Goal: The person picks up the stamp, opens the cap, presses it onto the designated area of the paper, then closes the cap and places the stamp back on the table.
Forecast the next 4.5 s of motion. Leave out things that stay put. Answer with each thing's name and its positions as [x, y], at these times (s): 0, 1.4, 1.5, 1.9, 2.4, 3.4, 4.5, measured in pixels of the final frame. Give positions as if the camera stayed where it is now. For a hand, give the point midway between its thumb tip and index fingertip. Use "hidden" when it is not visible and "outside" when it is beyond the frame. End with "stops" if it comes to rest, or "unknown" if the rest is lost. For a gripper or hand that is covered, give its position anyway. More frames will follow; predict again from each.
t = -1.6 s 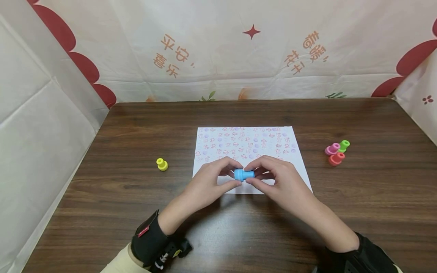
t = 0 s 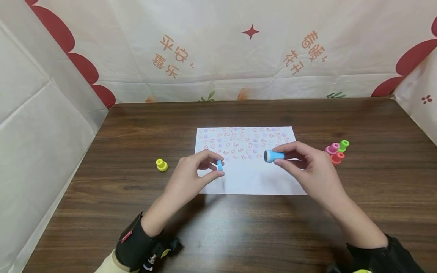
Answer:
blue stamp: [274, 156] [299, 150] [297, 150] [292, 154] stops
right hand: [281, 159] [303, 153] [302, 153] [298, 156] stops

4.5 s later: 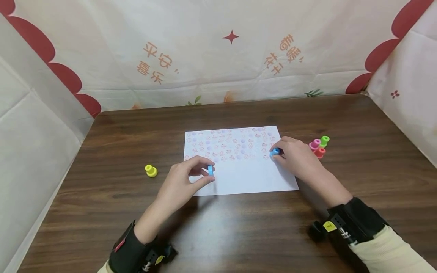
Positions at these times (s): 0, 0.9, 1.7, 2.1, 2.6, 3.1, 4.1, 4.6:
blue stamp: [275, 152] [256, 152] [242, 164] [240, 165] [238, 166] [227, 161] [137, 138] [129, 150]
blue stamp cap: [210, 171] [223, 168] [231, 166] [231, 167] [230, 168] [219, 163] [137, 143] [133, 153]
left hand: [221, 173] [234, 170] [241, 167] [241, 168] [241, 168] [230, 164] [146, 141] [140, 152]
right hand: [280, 154] [260, 153] [246, 165] [244, 165] [243, 166] [250, 161] [292, 150] [302, 148]

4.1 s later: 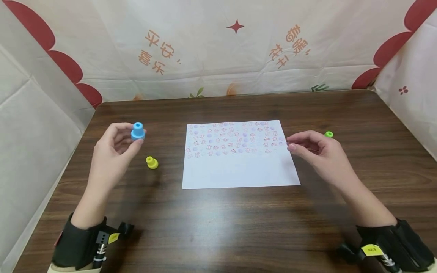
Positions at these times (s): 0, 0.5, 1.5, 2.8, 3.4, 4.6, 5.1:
blue stamp: [138, 130] [130, 142] [137, 161] stops
blue stamp cap: [138, 136] [133, 146] [141, 165] stops
left hand: [146, 134] [141, 144] [145, 163] [144, 164] [147, 158] [167, 149] [176, 152]
right hand: [296, 145] [306, 144] [313, 144] [326, 138] [328, 136] [335, 136] [331, 142]

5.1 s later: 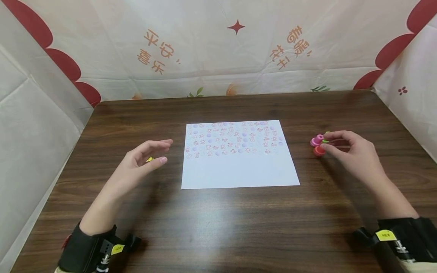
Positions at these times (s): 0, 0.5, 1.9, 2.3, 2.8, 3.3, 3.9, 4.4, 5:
red stamp: [320, 150] [321, 149] [304, 141] [292, 146] [282, 150] [273, 150] [258, 153] [245, 158] [239, 161]
red stamp cap: [318, 152] [318, 153] [298, 145] [286, 149] [276, 153] [265, 152] [251, 154] [238, 159] [230, 161]
left hand: [175, 152] [177, 154] [185, 151] [194, 155] [203, 159] [215, 159] [234, 161] [242, 162] [241, 163]
right hand: [331, 142] [329, 146] [312, 141] [301, 146] [292, 152] [281, 153] [267, 154] [254, 160] [248, 162]

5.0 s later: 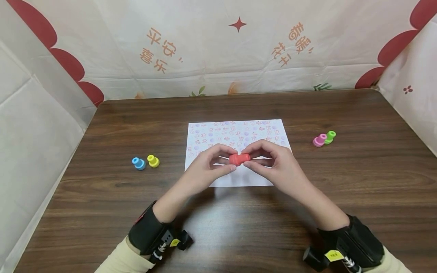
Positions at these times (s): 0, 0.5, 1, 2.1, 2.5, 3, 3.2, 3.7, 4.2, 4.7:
red stamp: [242, 159] [242, 160] [243, 161] [293, 144] [295, 142] [291, 143] [289, 145] stops
red stamp cap: [233, 159] [233, 161] [234, 162] [201, 158] [202, 159] [202, 160] [203, 160] [204, 161] stops
left hand: [244, 161] [243, 161] [244, 164] [210, 159] [211, 160] [212, 161] stops
right hand: [251, 160] [248, 162] [250, 162] [300, 144] [301, 141] [296, 143] [294, 144] [291, 147] stops

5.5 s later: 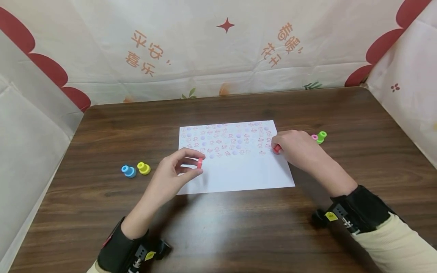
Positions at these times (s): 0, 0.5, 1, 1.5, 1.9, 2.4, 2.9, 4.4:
red stamp: [277, 149] [277, 146] [251, 144] [235, 158] [232, 166] [229, 168] [229, 173] [153, 158]
red stamp cap: [200, 163] [199, 160] [214, 156] [222, 160] [221, 167] [220, 169] [219, 173] [156, 163]
left hand: [210, 164] [210, 161] [224, 157] [232, 161] [232, 167] [231, 170] [232, 173] [163, 161]
right hand: [285, 151] [282, 148] [257, 147] [240, 161] [236, 169] [232, 171] [234, 174] [275, 158]

